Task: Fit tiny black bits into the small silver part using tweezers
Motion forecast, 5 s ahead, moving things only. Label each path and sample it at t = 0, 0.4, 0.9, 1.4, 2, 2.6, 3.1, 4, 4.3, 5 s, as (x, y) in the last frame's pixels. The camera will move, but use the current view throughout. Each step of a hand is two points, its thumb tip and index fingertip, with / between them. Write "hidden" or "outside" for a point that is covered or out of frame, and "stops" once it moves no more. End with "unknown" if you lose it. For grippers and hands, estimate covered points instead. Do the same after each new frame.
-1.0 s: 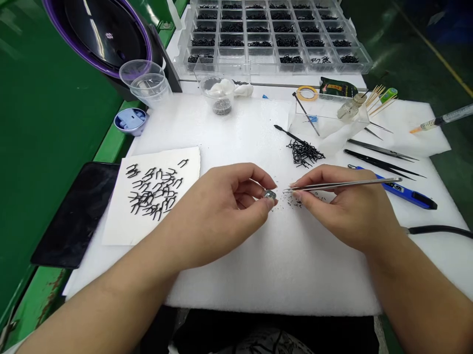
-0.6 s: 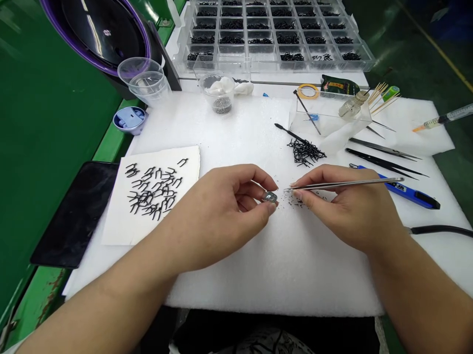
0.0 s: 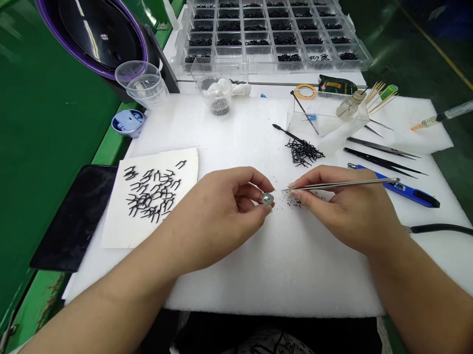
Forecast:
long silver tweezers: (341, 184) (371, 195) (374, 198) (375, 201) (377, 202) (376, 202) (376, 204) (377, 205) (374, 206) (370, 209)
right hand: (298, 192)/(296, 192) (298, 198)/(298, 197) (297, 201)/(295, 200) (297, 200)/(295, 200) (297, 201)/(295, 199) (297, 201)/(294, 201) (297, 202)/(294, 200) (295, 202)/(293, 200) (297, 205)/(294, 204) (298, 206)/(294, 209)

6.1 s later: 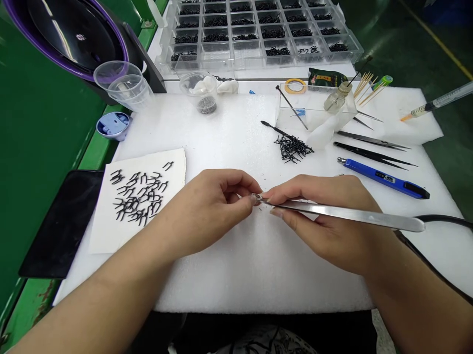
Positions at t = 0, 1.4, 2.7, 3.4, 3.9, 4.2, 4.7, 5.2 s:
long silver tweezers: (344, 213) (324, 188) (330, 197) (333, 198) (335, 206) (347, 211) (351, 211) (351, 212)
right hand: (278, 208)/(268, 208) (279, 198)/(275, 198) (277, 199)/(273, 199) (275, 200)/(273, 203) (277, 203)/(271, 205) (276, 204)/(269, 204) (276, 203)/(272, 202) (277, 204)/(273, 203)

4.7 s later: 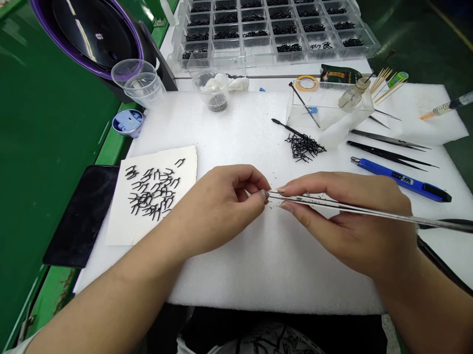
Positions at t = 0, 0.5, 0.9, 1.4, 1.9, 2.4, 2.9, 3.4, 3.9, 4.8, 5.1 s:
long silver tweezers: (371, 210) (371, 211) (371, 212) (367, 213) (354, 220) (356, 221) (407, 192) (362, 168) (352, 176) (363, 175) (368, 186)
left hand: (269, 196)/(269, 198) (267, 199)/(269, 199) (268, 200)/(270, 200) (268, 200)/(270, 200) (270, 202)/(269, 198) (268, 198)/(270, 199) (266, 192)/(269, 194) (265, 200)/(268, 193) (261, 202)/(266, 194) (272, 204)/(266, 199) (273, 206)/(263, 201)
right hand: (289, 201)/(285, 200) (290, 202)/(287, 201) (289, 201)/(285, 199) (288, 203)/(284, 201) (284, 207)/(289, 214) (285, 209)/(290, 216) (309, 186)/(310, 186) (305, 184)/(302, 181) (302, 189)/(298, 186) (302, 187)/(298, 186) (298, 197)/(295, 195)

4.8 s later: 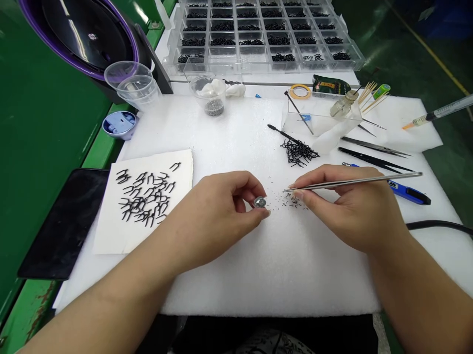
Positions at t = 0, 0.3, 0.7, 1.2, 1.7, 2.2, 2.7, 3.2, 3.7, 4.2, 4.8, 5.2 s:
small silver metal part: (259, 203) (262, 204) (262, 204) (264, 205) (263, 205) (262, 203) (262, 203) (261, 203) (260, 203) (262, 202) (270, 199) (269, 200)
long silver tweezers: (355, 181) (360, 191) (352, 201) (352, 201) (353, 203) (357, 209) (349, 247) (348, 241) (350, 244) (377, 232) (346, 224) (341, 223)
left hand: (270, 209)/(264, 204) (271, 211)/(261, 206) (268, 209)/(260, 206) (268, 209)/(261, 209) (268, 208)/(262, 208) (267, 208)/(261, 207) (267, 209)/(261, 206) (264, 204)/(264, 207) (263, 202)/(265, 206) (268, 201)/(266, 204) (279, 208)/(272, 202) (277, 206)/(271, 204)
right hand: (298, 192)/(295, 190) (296, 202)/(293, 200) (291, 205)/(287, 204) (287, 205)/(283, 205) (287, 206)/(282, 204) (286, 206)/(281, 208) (283, 218)/(286, 226) (285, 216)/(286, 224) (283, 216)/(289, 224) (289, 214)/(293, 216) (299, 221)/(302, 208) (296, 219)/(294, 207)

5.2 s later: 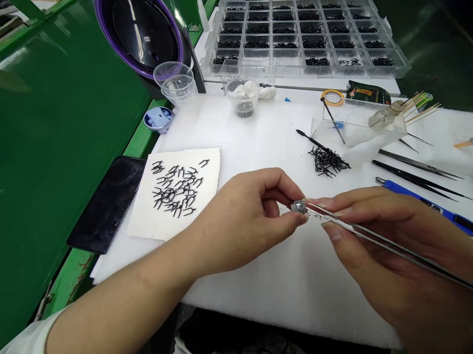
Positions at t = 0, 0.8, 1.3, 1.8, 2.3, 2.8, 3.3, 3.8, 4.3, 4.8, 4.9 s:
long silver tweezers: (389, 245) (387, 246) (384, 245) (384, 245) (381, 252) (381, 253) (391, 261) (410, 261) (415, 253) (411, 261) (411, 261)
left hand: (308, 215)/(301, 211) (307, 215)/(300, 212) (306, 216)/(301, 211) (305, 218)/(300, 212) (293, 213)/(296, 206) (289, 212)/(292, 210) (295, 217)/(298, 216) (305, 216)/(305, 219) stops
right hand: (328, 231)/(333, 220) (325, 234)/(331, 223) (325, 232)/(332, 224) (325, 232)/(328, 224) (319, 226)/(320, 224) (313, 222)/(315, 221) (312, 223)/(317, 230) (323, 228)/(324, 232) (328, 228)/(334, 225) (323, 226)/(324, 230) (323, 225)/(323, 228)

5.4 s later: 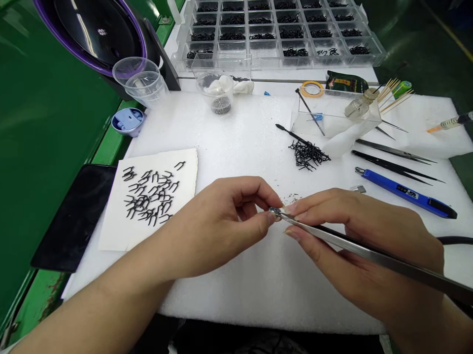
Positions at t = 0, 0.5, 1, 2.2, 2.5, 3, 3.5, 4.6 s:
long silver tweezers: (378, 257) (377, 260) (377, 257) (374, 256) (373, 258) (359, 283) (370, 280) (382, 275)
left hand: (277, 214)/(282, 217) (275, 212)/(282, 213) (274, 213)/(283, 213) (273, 214)/(283, 213) (271, 215)/(281, 213) stops
right hand: (298, 224)/(293, 231) (296, 223)/(297, 233) (297, 224)/(298, 229) (296, 225)/(297, 229) (294, 224)/(296, 232) (295, 227)/(297, 244) (292, 222)/(288, 230) (293, 223)/(292, 229)

